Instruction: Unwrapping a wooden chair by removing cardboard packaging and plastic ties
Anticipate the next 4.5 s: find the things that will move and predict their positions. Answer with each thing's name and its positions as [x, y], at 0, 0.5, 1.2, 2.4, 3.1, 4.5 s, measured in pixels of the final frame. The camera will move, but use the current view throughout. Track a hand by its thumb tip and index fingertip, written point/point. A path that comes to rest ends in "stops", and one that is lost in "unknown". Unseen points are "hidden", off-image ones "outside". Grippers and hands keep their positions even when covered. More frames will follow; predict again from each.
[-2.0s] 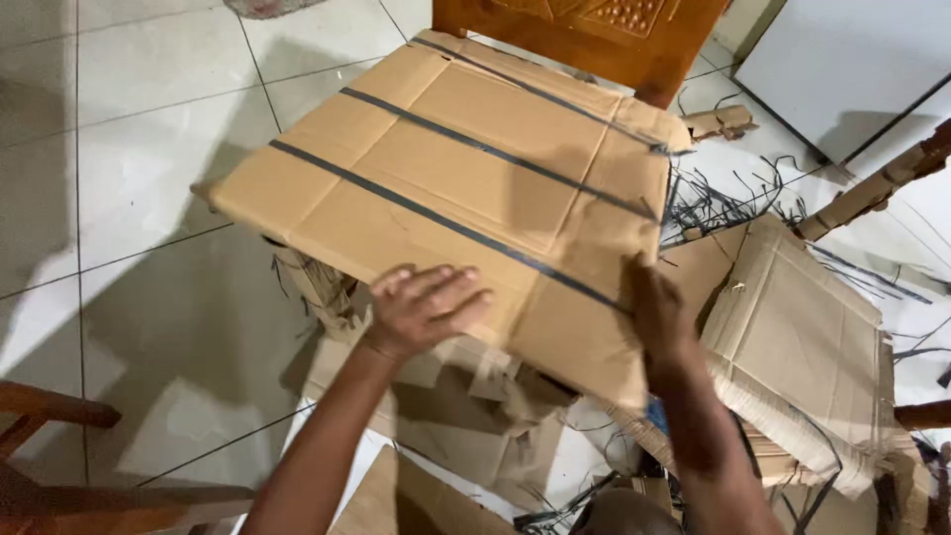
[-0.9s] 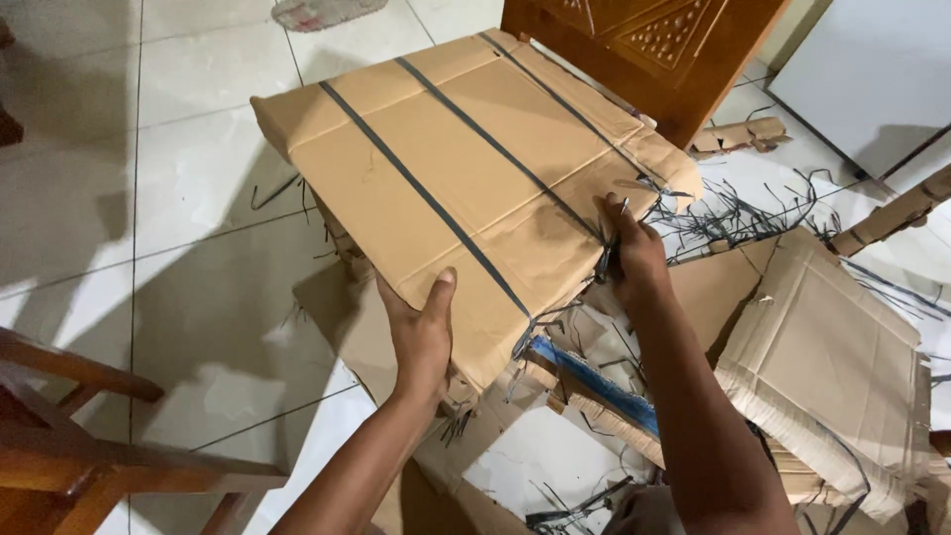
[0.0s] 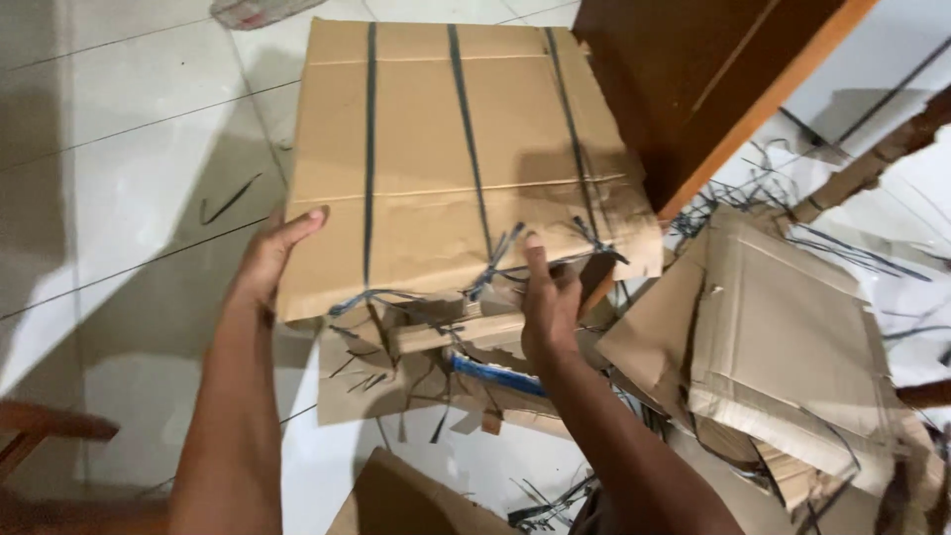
wooden chair with cardboard-wrapped seat: [468, 163] [488, 164] [473, 166] [483, 161] [428, 171] [399, 188]
cardboard strip with blue inside: [502, 389] [502, 389] [502, 389] [502, 389] [502, 389] [523, 441]
left hand: [318, 217]/[305, 201] [498, 297]/[495, 226] [513, 272]/[534, 223] [514, 241]/[536, 221] [384, 244]/[386, 199] [440, 385]/[431, 344]
right hand: [537, 249]/[539, 260] [530, 254]/[521, 301] [612, 315]/[616, 326] [602, 268]/[608, 269] [509, 320]/[519, 286] [546, 394]/[545, 416]

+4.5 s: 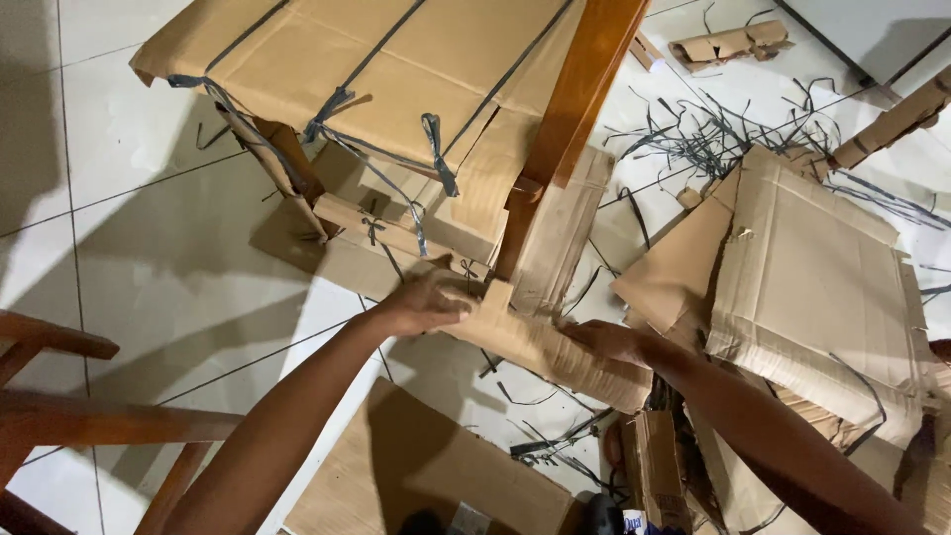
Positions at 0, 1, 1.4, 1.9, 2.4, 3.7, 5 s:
cardboard strip with blue inside: [542, 349] [562, 390] [562, 371] [548, 295] [523, 296] [517, 272] [519, 260]
left hand: [456, 309]/[447, 271] [509, 313]/[512, 289] [496, 313]/[497, 308] [503, 246]/[469, 199] [526, 305]/[494, 238] [523, 264]/[498, 230] [543, 259]/[526, 252]
right hand: [565, 323]/[564, 348] [533, 333]/[525, 326] [556, 336]/[559, 321] [593, 278]/[570, 247] [558, 298]/[554, 284] [535, 238]/[540, 222] [504, 295]/[524, 237]

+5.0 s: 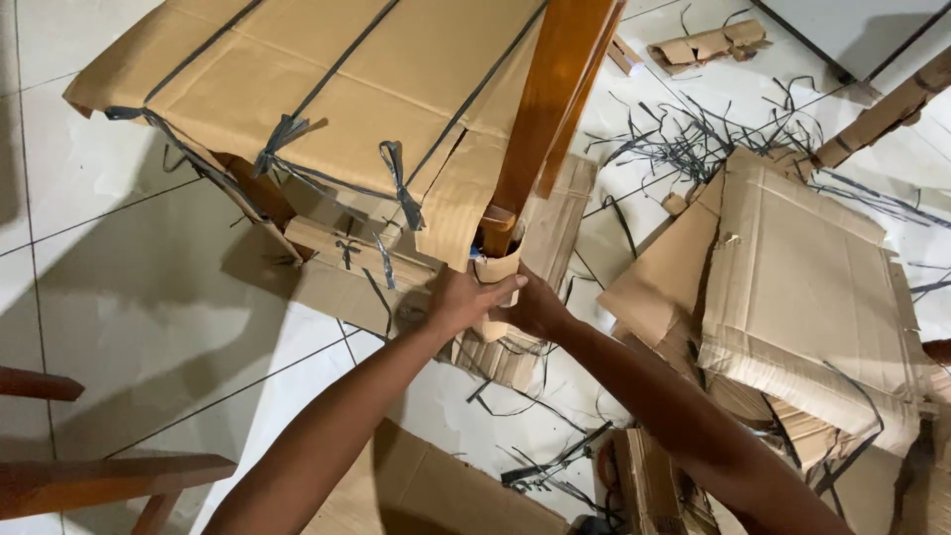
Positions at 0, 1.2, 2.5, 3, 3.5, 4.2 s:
cardboard strip with blue inside: [496, 279] [584, 315] [491, 293] [489, 278] stops
left hand: [519, 280]/[502, 271] [507, 361]/[502, 317] [475, 342]/[452, 302] [504, 275]/[475, 240] [527, 269]/[486, 246] [513, 280]/[482, 243]
right hand: [482, 315]/[502, 254] [538, 334]/[536, 311] [475, 317]/[510, 280] [485, 292]/[520, 227] [465, 283]/[481, 239] [460, 277]/[484, 251]

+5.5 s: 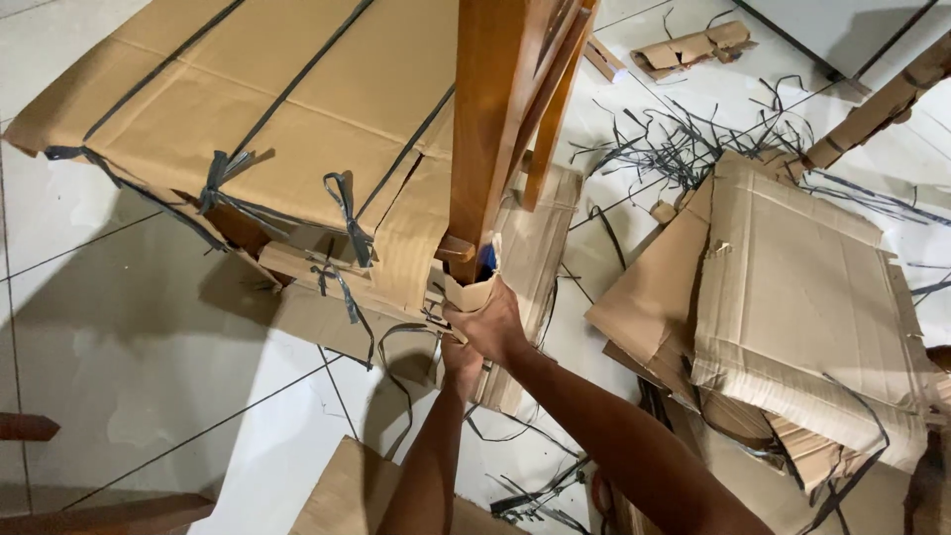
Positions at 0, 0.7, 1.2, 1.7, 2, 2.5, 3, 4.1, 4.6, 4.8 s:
cardboard strip with blue inside: [470, 300] [468, 318] [465, 333] [453, 329] [451, 316] [451, 316] [449, 316] [455, 322] [450, 318] [448, 319]
flat brown cardboard sheet: [654, 290] [654, 290] [654, 290] [654, 290] [654, 290] [654, 290] [654, 290] [658, 295] [663, 330] [660, 320]
left hand: [505, 337]/[485, 310] [492, 340]/[474, 311] [497, 370]/[458, 346] [484, 321]/[421, 292] [470, 309]/[416, 282] [471, 308]/[433, 286] [480, 312]/[455, 293] [496, 304]/[466, 278] [487, 303]/[457, 277] [487, 301]/[454, 277]
right hand: [433, 311]/[461, 286] [433, 334]/[452, 294] [436, 338]/[460, 305] [432, 339]/[448, 300] [421, 335]/[458, 250] [422, 314]/[457, 266] [419, 322]/[455, 275] [623, 349]/[620, 330] [618, 430]/[609, 424] [588, 356]/[587, 347]

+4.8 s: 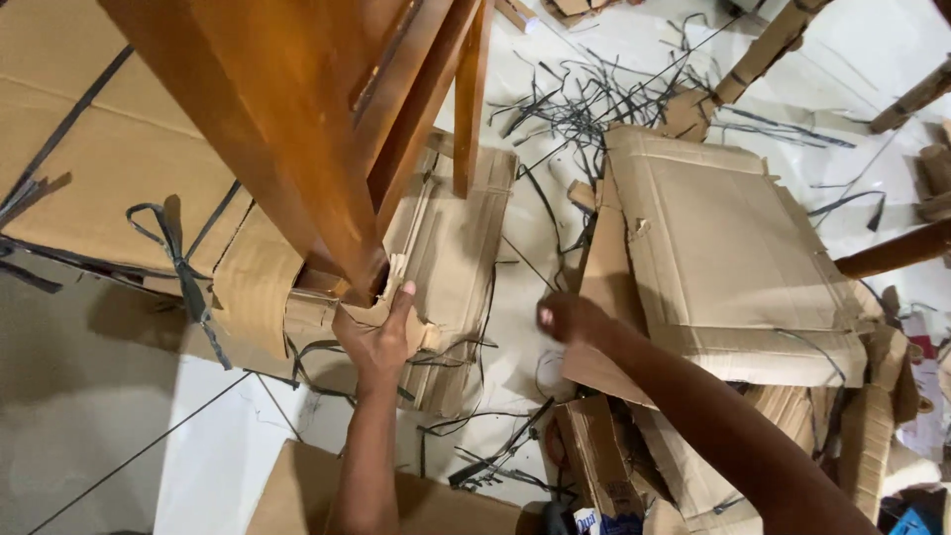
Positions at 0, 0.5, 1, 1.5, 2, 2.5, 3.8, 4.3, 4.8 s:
black plastic tie: hidden [559, 280] [484, 282] [465, 269] [427, 256] [397, 244] [405, 277] [404, 280] [361, 312]
left hand: [418, 285]/[379, 263] [417, 285]/[380, 267] [418, 281]/[382, 261] [415, 282]/[383, 261] [415, 286]/[386, 266] [413, 289]/[381, 271] [350, 292]/[343, 276] [336, 304]/[332, 288] [344, 321]/[344, 317]
right hand: [542, 324]/[540, 315] [547, 296]/[547, 284] [486, 289]/[484, 275] [461, 286]/[453, 265] [445, 259]/[437, 254] [414, 276]/[383, 255] [389, 318]/[387, 298] [388, 321]/[389, 299] [389, 319]/[399, 293]

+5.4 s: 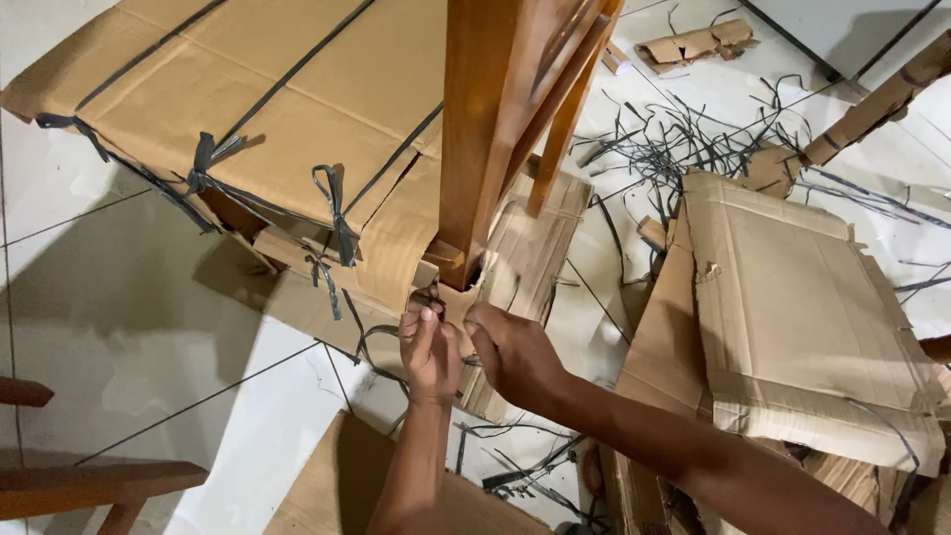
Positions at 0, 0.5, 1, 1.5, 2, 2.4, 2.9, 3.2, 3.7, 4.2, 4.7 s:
black plastic tie: [449, 315] [457, 320] [480, 324] [471, 322] [471, 310] [463, 314] [462, 322] [465, 329] [464, 333] [462, 329] [452, 309]
left hand: [429, 309]/[429, 315] [441, 323]/[444, 332] [474, 322]/[477, 316] [464, 318]/[471, 315] [472, 314]/[453, 323] [465, 303]/[433, 314] [475, 308]/[432, 287] [475, 317]/[428, 284] [488, 357]/[465, 338] [461, 345]/[466, 354] [413, 322]/[421, 336]
right hand: [470, 325]/[469, 330] [470, 327]/[472, 317] [496, 341]/[490, 334] [484, 328]/[480, 333] [490, 313]/[490, 317] [482, 319]/[477, 319] [477, 326]/[481, 332] [475, 327]/[474, 333] [482, 337]/[480, 337] [479, 337]/[477, 335] [493, 308]/[490, 310]

